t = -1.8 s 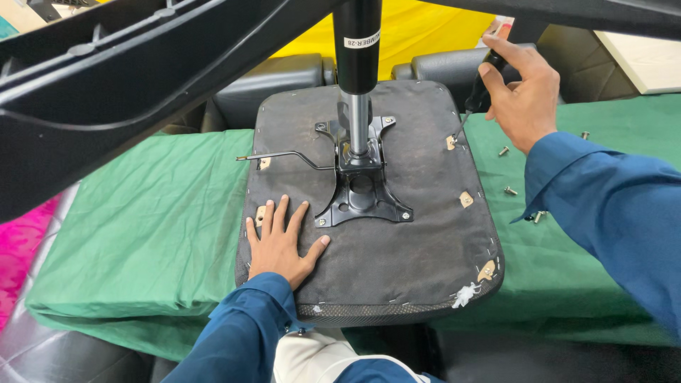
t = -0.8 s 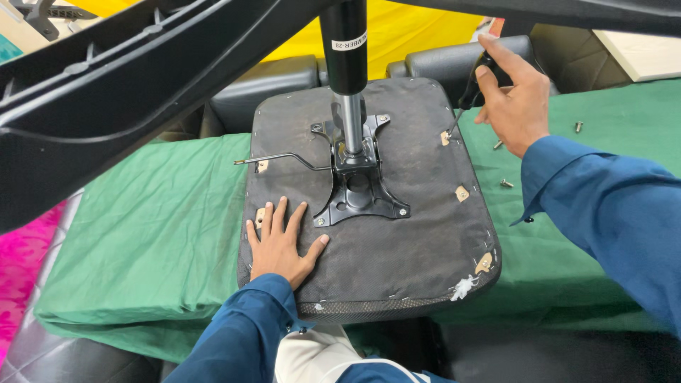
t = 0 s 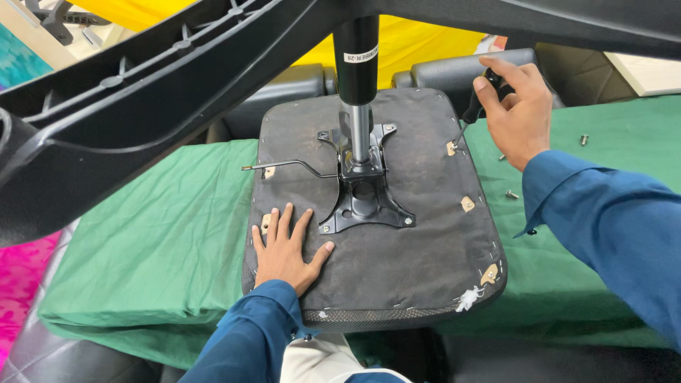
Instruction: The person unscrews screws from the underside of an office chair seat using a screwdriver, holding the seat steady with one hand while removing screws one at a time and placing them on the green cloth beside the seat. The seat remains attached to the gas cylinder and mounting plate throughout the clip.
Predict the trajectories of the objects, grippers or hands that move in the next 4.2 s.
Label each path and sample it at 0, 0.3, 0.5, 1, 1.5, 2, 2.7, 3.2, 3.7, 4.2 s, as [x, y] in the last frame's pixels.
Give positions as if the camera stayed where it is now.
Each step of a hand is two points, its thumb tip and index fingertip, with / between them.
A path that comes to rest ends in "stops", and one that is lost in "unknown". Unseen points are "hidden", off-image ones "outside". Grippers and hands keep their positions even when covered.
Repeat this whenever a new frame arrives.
right hand: [478, 83]/[482, 58] [482, 85]/[483, 60] [488, 75]/[490, 60] [488, 77]/[491, 59] [485, 81]/[487, 62] [484, 82]/[488, 59] [491, 73]/[489, 53] [498, 76]/[496, 49] [495, 75]/[492, 52] [485, 73]/[488, 54]

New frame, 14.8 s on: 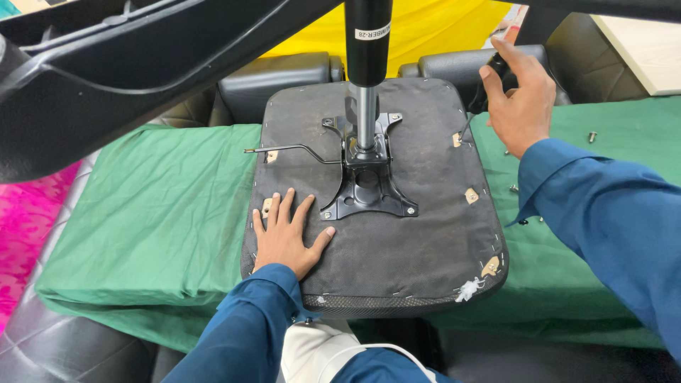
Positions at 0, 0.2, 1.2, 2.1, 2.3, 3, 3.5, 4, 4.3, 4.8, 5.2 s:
black-handled screwdriver: [480, 98] [483, 97] [482, 98] [487, 101] [484, 102] [475, 106] [474, 104] [475, 106] [499, 112] [520, 180] [499, 199]
left hand: [331, 234]/[310, 197] [331, 234]/[311, 197] [331, 232]/[310, 196] [331, 231]/[311, 195] [331, 231]/[311, 195] [331, 233]/[310, 196] [331, 234]/[311, 197] [331, 233]/[310, 196] [330, 232]/[309, 196] [330, 233]/[309, 197] [322, 197]/[293, 176]
right hand: [487, 73]/[495, 45] [495, 66]/[503, 38] [494, 74]/[500, 44] [500, 85]/[512, 49] [493, 73]/[509, 50] [486, 85]/[488, 59] [477, 80]/[485, 53] [474, 86]/[493, 62] [512, 89]/[535, 84] [525, 189]/[547, 189] [502, 212]/[514, 204]

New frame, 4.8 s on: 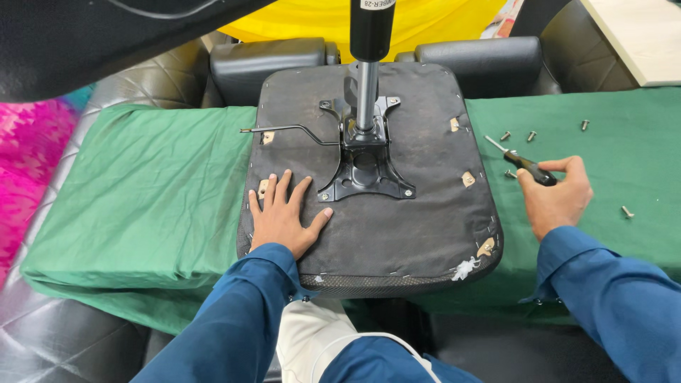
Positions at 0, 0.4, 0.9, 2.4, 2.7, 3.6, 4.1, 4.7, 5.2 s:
black-handled screwdriver: [519, 161] [498, 181] [502, 179] [568, 163] [578, 164] stops
office chair seat with gas cylinder and base: [366, 171] [366, 171] [373, 168] [370, 167] [366, 164] [374, 154] [377, 156] [373, 151] [372, 153]
left hand: [328, 213]/[307, 177] [321, 176]/[290, 155] [410, 33]/[370, 13] [391, 33]/[375, 20] [384, 21]/[367, 18] outside outside [379, 22]/[365, 19] [380, 26]/[364, 22]
right hand: [523, 171]/[545, 171] [500, 195]/[512, 187] [486, 181]/[499, 176] [546, 175]/[554, 173] [488, 187]/[499, 188] [515, 143]/[527, 144] [493, 143]/[499, 136] [488, 152]/[484, 147] [483, 154]/[483, 149]

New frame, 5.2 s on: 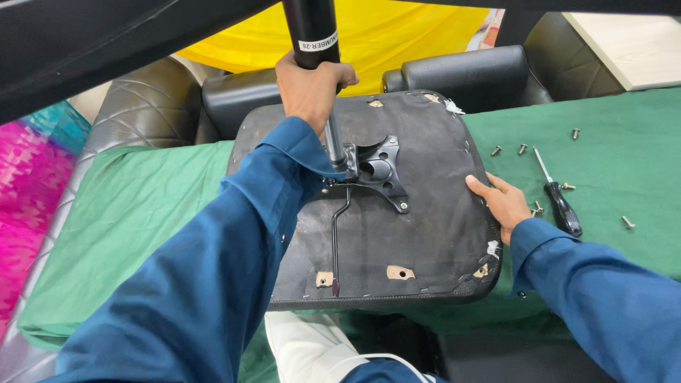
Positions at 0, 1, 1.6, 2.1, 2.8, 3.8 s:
silver screw: [628, 222] [628, 222] hidden hidden [516, 186] [479, 271]
left hand: [349, 75]/[334, 72] [357, 109]/[318, 81] [355, 154]/[324, 118] [353, 160]/[322, 126] [354, 196]/[336, 172] [361, 234]/[339, 201]
right hand: [472, 180]/[473, 174] [538, 197]/[543, 185] [607, 215]/[613, 206] [615, 230]/[619, 222] [522, 177]/[523, 168] [483, 264]/[479, 254]

